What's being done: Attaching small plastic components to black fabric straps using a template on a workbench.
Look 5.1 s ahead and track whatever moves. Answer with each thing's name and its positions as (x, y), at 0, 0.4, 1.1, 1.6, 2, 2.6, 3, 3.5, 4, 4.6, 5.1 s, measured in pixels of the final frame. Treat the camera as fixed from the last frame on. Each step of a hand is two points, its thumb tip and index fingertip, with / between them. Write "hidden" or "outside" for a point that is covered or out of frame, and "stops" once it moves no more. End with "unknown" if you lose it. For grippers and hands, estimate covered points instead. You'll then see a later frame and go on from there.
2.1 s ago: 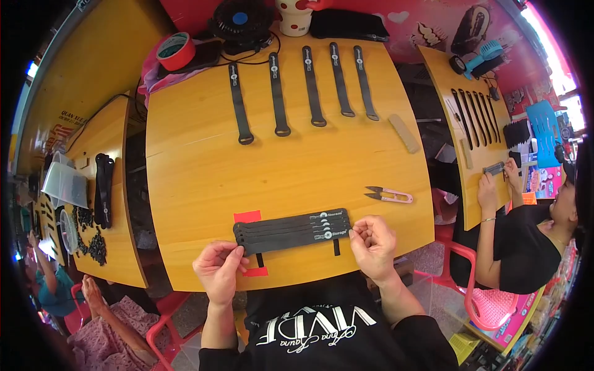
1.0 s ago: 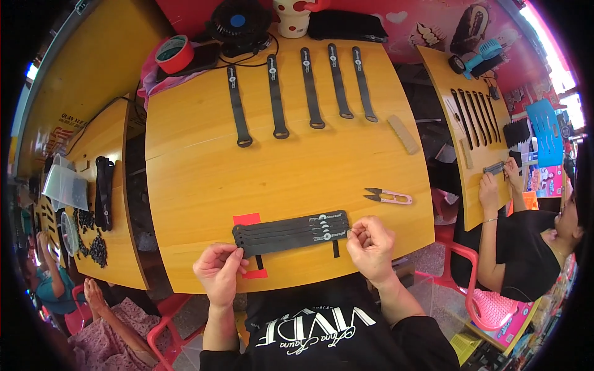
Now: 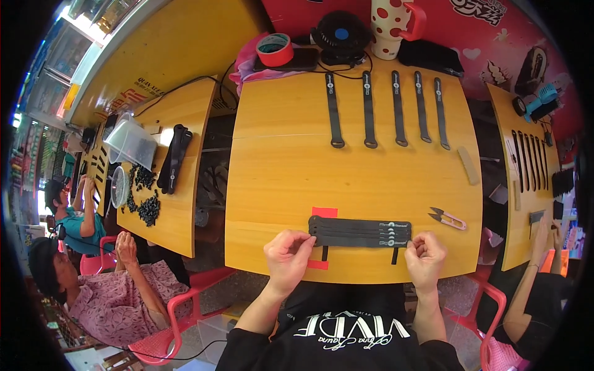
black fabric strap with white logo: (333, 109) (333, 109) (333, 109) (333, 109) (333, 109) (322, 102) (228, 149) (360, 329) (367, 270) (383, 274) (418, 293)
left hand: (311, 239)/(309, 240) (313, 236)/(309, 237) (306, 233)/(305, 232) (349, 254)/(329, 203) (370, 229)/(360, 183) (325, 125)/(303, 123) (251, 163)/(245, 174) (322, 311)/(328, 303) (318, 257)/(321, 249) (355, 279)/(360, 277) (386, 252)/(385, 212)
right hand: (412, 243)/(415, 245) (413, 244)/(416, 245) (412, 242)/(416, 244) (409, 231)/(414, 235) (411, 215)/(413, 205) (414, 211)/(417, 203) (413, 225)/(411, 222) (378, 313)/(377, 303) (410, 265)/(412, 259) (423, 258)/(419, 239) (414, 246)/(412, 234)

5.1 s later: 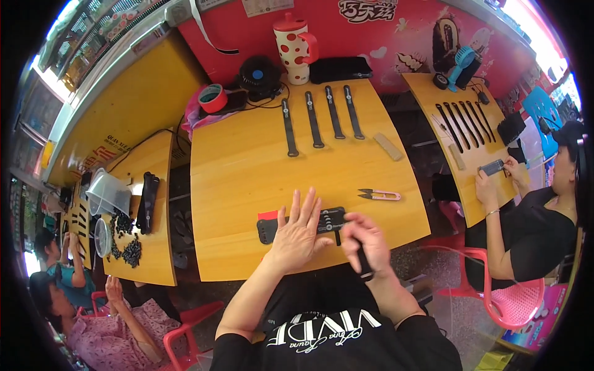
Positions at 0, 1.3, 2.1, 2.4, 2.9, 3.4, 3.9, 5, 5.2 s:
black fabric strap with white logo: (363, 260) (316, 268) (306, 246) (305, 237) stops
left hand: (331, 237)/(319, 204) (286, 271)/(286, 271) (272, 255)/(272, 249) (265, 251)/(263, 241) (264, 249)/(259, 241) (263, 249)/(259, 242) (263, 248)/(260, 241) (271, 244)/(265, 239) (270, 244)/(264, 242)
right hand: (353, 225)/(348, 216) (368, 259)/(367, 257) (361, 240)/(360, 236) (356, 234)/(355, 229) (354, 233)/(356, 231) (353, 232)/(356, 232) (353, 231)/(356, 231) stops

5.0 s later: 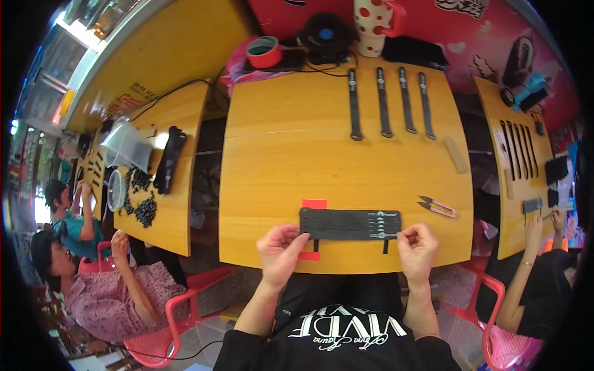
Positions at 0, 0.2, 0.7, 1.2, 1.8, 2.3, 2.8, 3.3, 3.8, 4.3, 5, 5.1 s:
black fabric strap with white logo: (355, 104) (355, 104) (355, 104) (355, 104) (355, 104) (355, 104) (330, 101) (355, 302) (353, 278) (355, 248) (351, 241) (351, 241)
left hand: (305, 235)/(300, 228) (304, 235)/(298, 231) (304, 235)/(296, 232) (305, 234)/(296, 233) (346, 211)/(333, 178) (342, 164)/(323, 144) (331, 126)/(315, 122) (329, 291)/(320, 286) (310, 265)/(310, 261) (307, 243)/(304, 239) (297, 243)/(295, 240) (297, 243)/(295, 241)
right hand: (400, 234)/(406, 237) (398, 233)/(404, 236) (399, 234)/(405, 237) (402, 233)/(411, 226) (399, 199)/(405, 193) (404, 190)/(416, 179) (398, 196)/(410, 184) (376, 289)/(380, 266) (397, 274)/(402, 269) (403, 251)/(405, 244) (397, 245)/(402, 240) (396, 244)/(403, 239)

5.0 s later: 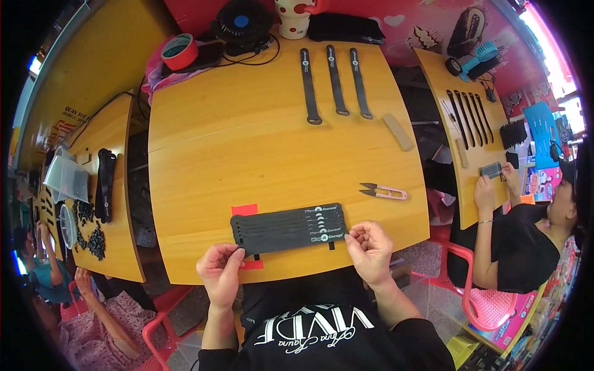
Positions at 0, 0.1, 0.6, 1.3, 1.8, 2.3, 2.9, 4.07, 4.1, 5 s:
left hand: (241, 252)/(238, 249) (241, 252)/(238, 249) (239, 252)/(236, 250) (240, 252)/(237, 250) (250, 247)/(246, 244) (249, 244)/(240, 243) (248, 244)/(239, 241) (283, 206)/(268, 185) (293, 191)/(279, 174) (269, 103)/(261, 99)
right hand: (348, 237)/(353, 231) (347, 236)/(353, 230) (346, 235)/(352, 232) (346, 234)/(353, 233) (354, 230)/(359, 230) (351, 228)/(356, 226) (351, 229)/(357, 226) (348, 210)/(354, 215) (349, 210)/(354, 215) (338, 216)/(343, 220)

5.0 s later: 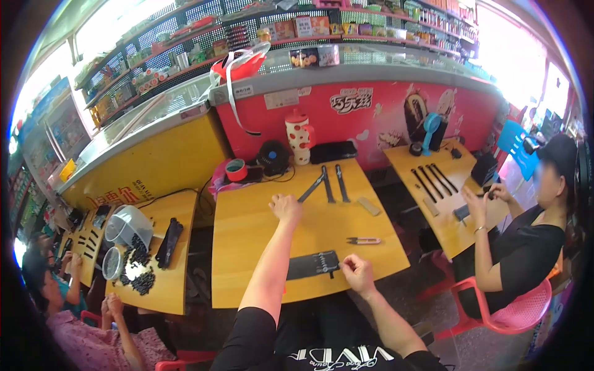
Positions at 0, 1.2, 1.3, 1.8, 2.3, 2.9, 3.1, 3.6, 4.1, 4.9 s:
black fabric strap with white logo: (311, 189) (318, 293) (313, 287) (310, 272) (310, 269) (310, 268) (309, 268) (308, 268) stops
left hand: (295, 203)/(290, 201) (290, 303)/(290, 301) (285, 297)/(287, 295) (278, 288)/(277, 285) (276, 289)/(276, 286) (275, 289)/(275, 285) (276, 289)/(275, 285) (275, 288)/(275, 285) stops
right hand: (341, 263)/(345, 266) (360, 292)/(358, 288) (357, 287)/(354, 283) (351, 276)/(348, 270) (348, 276)/(350, 271) (347, 276)/(351, 272) (347, 276)/(351, 272) (348, 275)/(349, 271) stops

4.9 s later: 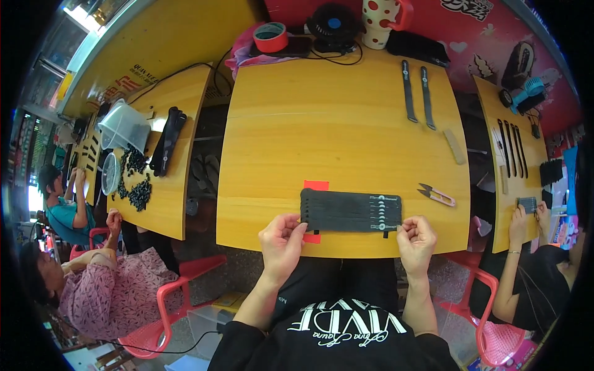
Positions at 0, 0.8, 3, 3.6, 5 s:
black fabric strap with white logo: (408, 92) (408, 92) (292, 222) (350, 274) (348, 232)
left hand: (305, 225)/(301, 218) (305, 223)/(300, 223) (292, 279)/(299, 271) (313, 282)/(315, 277) (304, 231)/(300, 224)
right hand: (401, 227)/(405, 224) (402, 230)/(407, 227) (312, 321)/(300, 317) (389, 285)/(389, 280) (398, 234)/(404, 234)

